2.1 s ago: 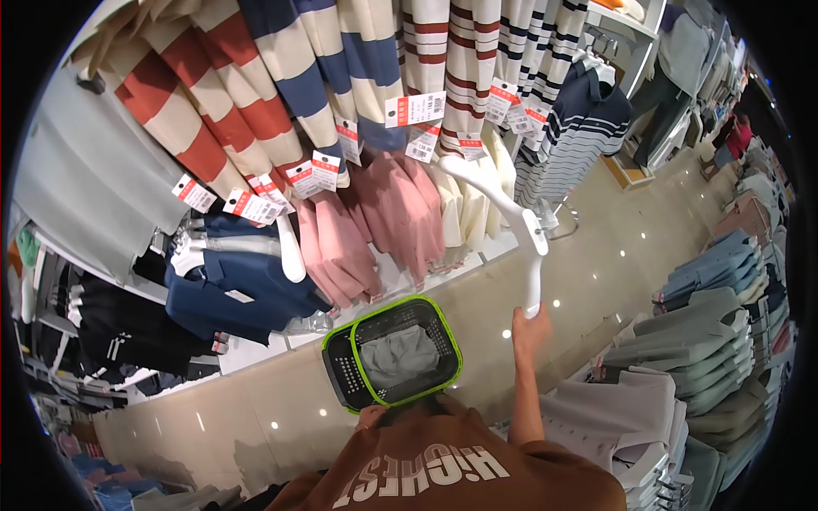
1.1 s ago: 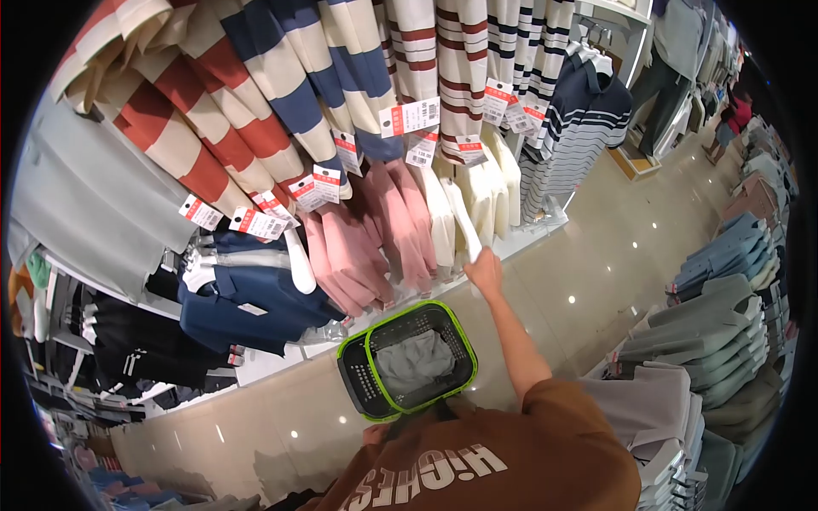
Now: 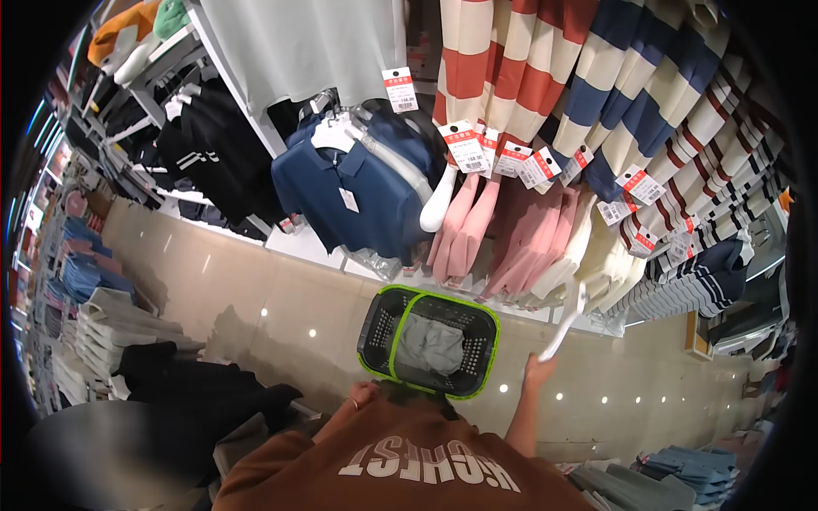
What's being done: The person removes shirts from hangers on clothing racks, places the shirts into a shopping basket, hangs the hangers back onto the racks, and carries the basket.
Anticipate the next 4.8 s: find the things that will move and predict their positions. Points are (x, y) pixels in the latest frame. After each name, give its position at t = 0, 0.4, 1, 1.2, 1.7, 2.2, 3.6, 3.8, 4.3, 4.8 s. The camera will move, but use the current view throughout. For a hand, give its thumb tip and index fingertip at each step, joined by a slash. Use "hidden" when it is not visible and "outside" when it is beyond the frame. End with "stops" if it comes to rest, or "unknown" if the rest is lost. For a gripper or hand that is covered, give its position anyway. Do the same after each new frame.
white plastic hanger: (571, 310) (529, 366) (471, 371) (445, 376) (378, 205) (354, 151) (339, 148) stops
left hand: (376, 386)/(377, 388) (362, 381)/(365, 384) (304, 346)/(307, 349) (297, 334)/(300, 337) (297, 329)/(302, 329) (289, 347)/(293, 347) (347, 393)/(348, 395) (350, 407)/(351, 407) (360, 431)/(360, 431) (367, 418)/(367, 419)
right hand: (534, 354)/(550, 354) (498, 406)/(500, 405) (414, 405)/(419, 402) (380, 419)/(387, 410) (376, 253)/(378, 245) (367, 196)/(374, 187) (456, 386)/(460, 385) (473, 395)/(490, 392) (471, 373)/(474, 374) (480, 348)/(481, 354)

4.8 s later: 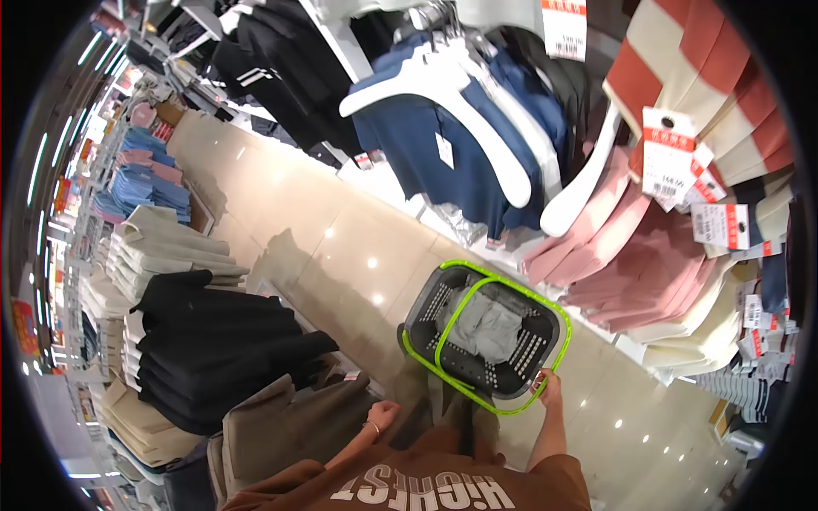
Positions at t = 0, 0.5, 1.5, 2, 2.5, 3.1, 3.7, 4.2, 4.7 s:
black shopping basket with green handles: (483, 332) (484, 328) (477, 304) (469, 310) (442, 320) (409, 306) (414, 286) (422, 240) (405, 229)
left hand: (396, 409)/(396, 407) (404, 395)/(406, 394) (404, 386)/(405, 386) (401, 392)/(401, 392) (378, 389)/(380, 388) (332, 340)/(334, 341) (306, 312)/(309, 314) (270, 270)/(273, 272) (246, 224)/(248, 226)
right hand: (543, 369)/(542, 376) (533, 368)/(531, 375) (528, 339)/(526, 344) (513, 350)/(514, 357) (433, 319)/(434, 329) (347, 246)/(353, 253) (320, 195)/(326, 197) (319, 156)/(322, 160) (305, 171)/(307, 175)

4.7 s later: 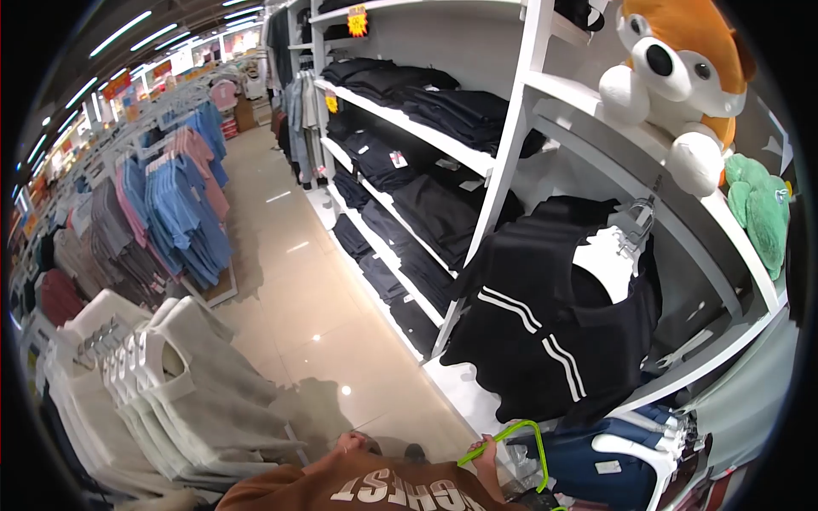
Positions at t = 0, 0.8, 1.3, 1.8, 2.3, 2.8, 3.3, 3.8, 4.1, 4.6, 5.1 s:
black shopping basket with green handles: (530, 496) outside outside outside outside (485, 486) (444, 442) (422, 414) (422, 425) (415, 419) (405, 405)
left hand: (364, 439)/(365, 441) (316, 396)/(318, 398) (325, 395)/(325, 399) (362, 406)/(359, 408) (361, 403)/(358, 404) (342, 370)/(342, 373) (347, 348)/(346, 356) (351, 305)/(344, 306) (343, 295)/(337, 299) (334, 280)/(325, 281) (311, 272)/(309, 270)
right hand: (484, 435)/(485, 440) (403, 464)/(403, 468) (407, 459)/(407, 464) (432, 457)/(430, 463) (435, 455)/(432, 460) (449, 426)/(446, 429) (396, 353)/(397, 356) (382, 360)/(382, 361) (365, 440)/(363, 438) (369, 429)/(367, 428) (367, 422)/(363, 423)

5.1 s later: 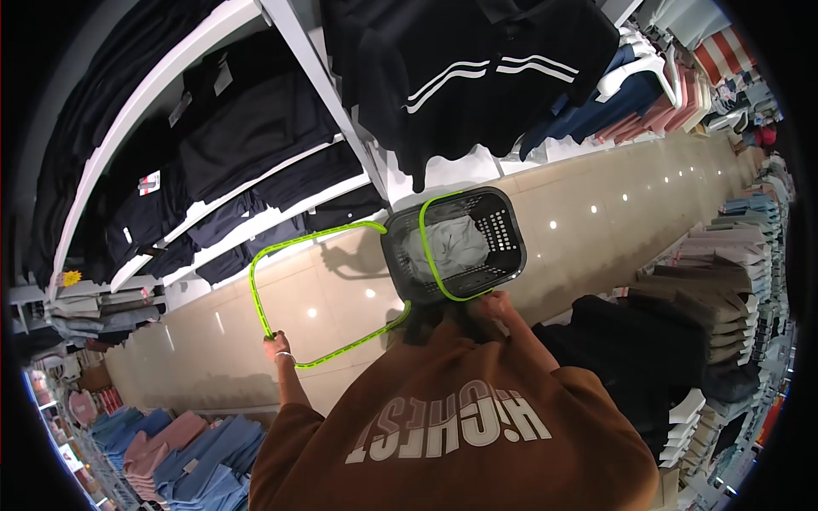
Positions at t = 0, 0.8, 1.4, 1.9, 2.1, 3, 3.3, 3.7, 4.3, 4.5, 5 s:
black shopping basket with green handles: (454, 247) (491, 239) (507, 237) (473, 257) (490, 276) stops
black polo shirt with white stripes: (488, 77) (488, 77) (488, 77) (488, 77) (488, 77) (480, 72) (452, 73) (466, 70) (495, 139) (471, 205) (440, 254)
white hanger with metal hook: outside outside outside outside outside outside outside outside (557, 75) (517, 155) (470, 170)
left hand: (279, 333)/(275, 335) (312, 313)/(308, 323) (477, 281)/(459, 278) (499, 265)/(479, 263) (503, 274)/(502, 275) (469, 318)/(472, 315) (467, 322)/(469, 319) (458, 327)/(460, 320) (350, 301)/(341, 289) (301, 349)/(275, 286) (313, 319)/(302, 275)
right hand: (484, 296)/(482, 301) (515, 279)/(512, 280) (536, 256)/(533, 258) (545, 272)/(542, 273) (542, 275)/(540, 276) (586, 13)/outside (584, 41)/(580, 17) (607, 47)/(601, 23) (660, 131)/(651, 106) (637, 168)/(622, 142) (549, 225)/(536, 194)

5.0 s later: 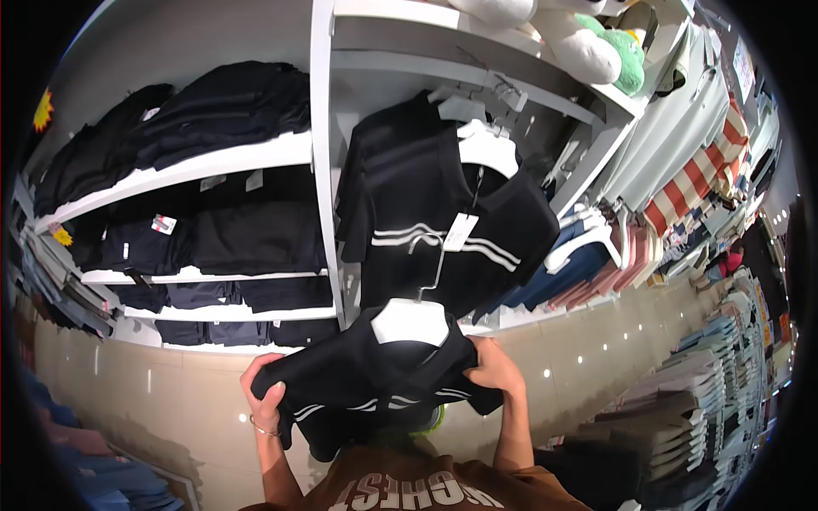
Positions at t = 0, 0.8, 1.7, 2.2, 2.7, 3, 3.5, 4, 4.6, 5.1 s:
black polo shirt with white stripes: (381, 383) (368, 394) (357, 374) (349, 378) (362, 379) (368, 376) (373, 373) (367, 378) (363, 380) (364, 392)
white hanger with metal hook: (410, 322) (416, 362) (420, 349) (411, 362) (417, 362) (425, 359) (432, 351) (422, 356) (417, 360) (404, 365)
left hand: (283, 388)/(280, 360) (247, 382)/(265, 370) (369, 415)/(370, 409) (381, 406)/(385, 421) (395, 419)/(402, 419) (402, 417)/(408, 413) (398, 424)/(400, 426) (390, 430)/(394, 425) (394, 437)/(392, 435) (388, 438)/(386, 434)
right hand: (466, 369)/(460, 346) (414, 397)/(417, 381) (410, 400)/(414, 380) (408, 417)/(410, 398) (419, 413)/(423, 397) (426, 412)/(430, 393) (432, 403)/(435, 387) (423, 401)/(425, 384) (414, 404)/(414, 389) (402, 408)/(404, 391)

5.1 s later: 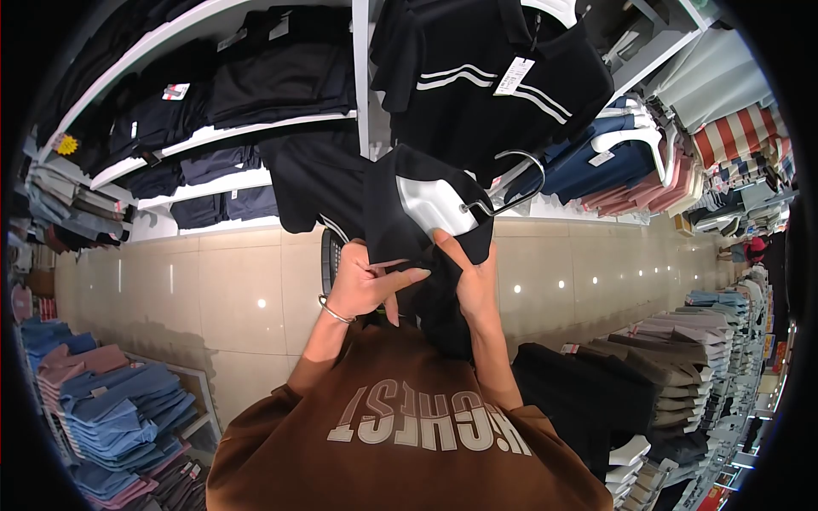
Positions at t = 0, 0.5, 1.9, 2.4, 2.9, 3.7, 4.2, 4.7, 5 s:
black polo shirt with white stripes: (390, 230) (381, 221) (393, 200) (400, 208) (397, 209) (396, 212) (379, 220) (402, 253) (406, 264)
white hanger with metal hook: (437, 207) (433, 204) (473, 200) (477, 198) (468, 200) (464, 207) (446, 214) (481, 247) (481, 248)
left hand: (418, 273)/(416, 267) (407, 253)/(413, 258) (407, 245)/(400, 263) (408, 264)/(392, 279) (406, 259)/(408, 268) (414, 272)/(412, 279) (418, 272)/(426, 265) (330, 219)/(306, 190) (303, 206)/(313, 220)
right hand: (440, 233)/(442, 216) (444, 231)/(448, 219) (468, 226)/(480, 212) (471, 225)/(483, 208) (464, 227)/(473, 212) (460, 235)/(469, 219) (439, 245)/(455, 229) (485, 274)/(496, 239) (492, 270)/(500, 240)

